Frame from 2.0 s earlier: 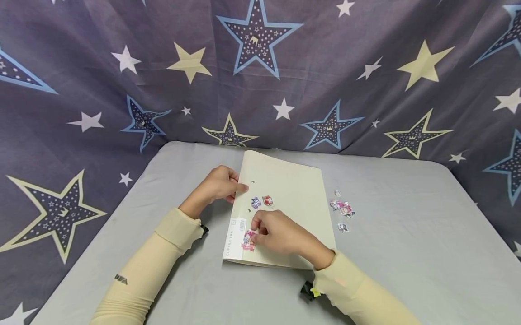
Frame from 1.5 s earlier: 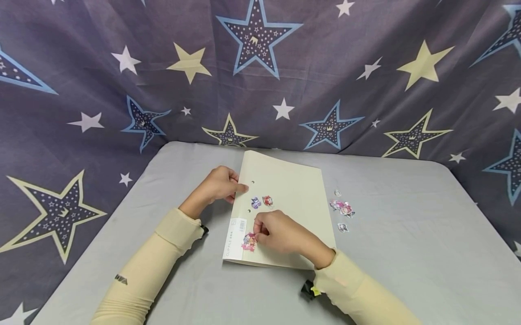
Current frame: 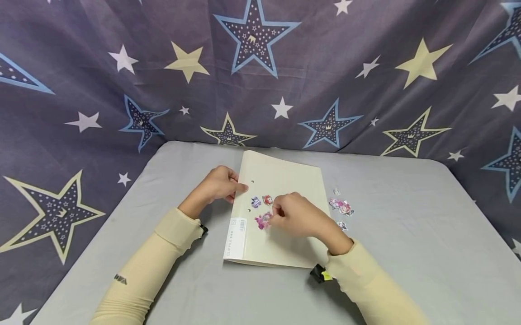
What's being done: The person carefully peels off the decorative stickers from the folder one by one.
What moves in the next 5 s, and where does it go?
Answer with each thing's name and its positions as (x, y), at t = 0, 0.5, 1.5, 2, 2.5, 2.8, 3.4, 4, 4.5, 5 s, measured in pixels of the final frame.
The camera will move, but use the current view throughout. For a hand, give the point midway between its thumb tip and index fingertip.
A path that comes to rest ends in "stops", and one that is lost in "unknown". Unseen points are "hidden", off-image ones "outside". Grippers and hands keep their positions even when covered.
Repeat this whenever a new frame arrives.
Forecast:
pink cartoon sticker: (265, 220) (301, 193) (345, 191) stops
right hand: (272, 219) (306, 194) (348, 191) (343, 192) (349, 191) (349, 192) (281, 198) (261, 215) stops

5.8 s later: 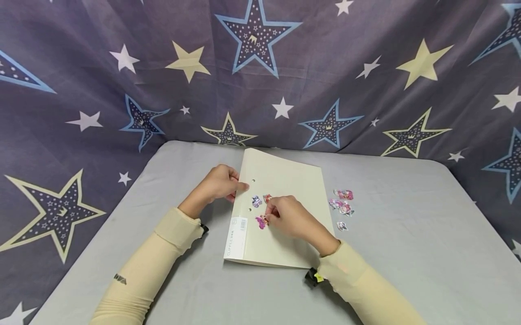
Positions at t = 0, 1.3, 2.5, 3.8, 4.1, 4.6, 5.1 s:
magenta fairy sticker: (262, 221) (280, 201) (340, 199) (338, 205) stops
right hand: (262, 216) (281, 197) (348, 183) (288, 195) (275, 200) (261, 198) (252, 195)

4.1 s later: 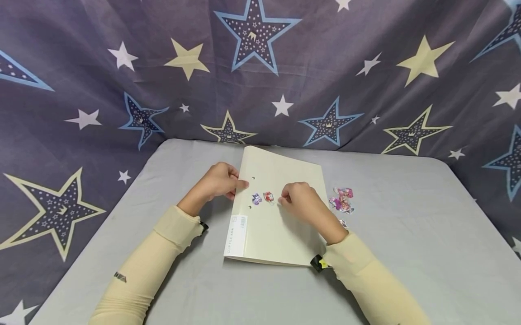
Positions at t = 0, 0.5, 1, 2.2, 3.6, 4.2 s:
purple cartoon sticker: (256, 199) (256, 199) (256, 199) (255, 200) (257, 199) (287, 196)
right hand: (275, 199) (261, 196) (252, 193) (252, 195) (259, 196) (289, 191)

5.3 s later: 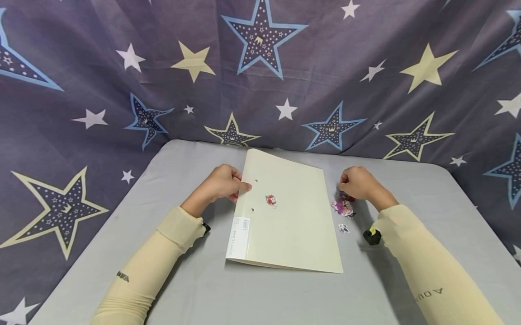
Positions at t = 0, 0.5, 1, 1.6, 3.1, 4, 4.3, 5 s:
right hand: (334, 185) (324, 183) (301, 184) (277, 192) (265, 199) stops

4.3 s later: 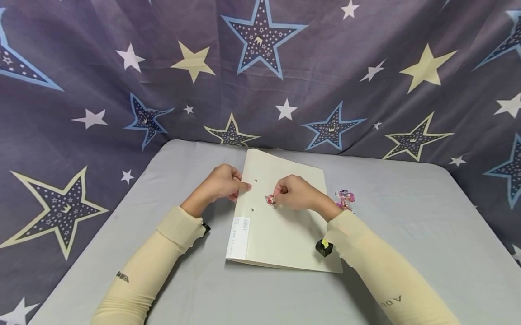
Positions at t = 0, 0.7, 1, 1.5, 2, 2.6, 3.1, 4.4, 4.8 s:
red cartoon sticker: (270, 200) (270, 200) (270, 200) (272, 200) (278, 202) (300, 193) (321, 185) (335, 189) (334, 190)
right hand: (270, 199) (267, 198) (268, 199) (271, 199) (278, 199) (299, 191) (318, 184) (336, 188) (333, 186)

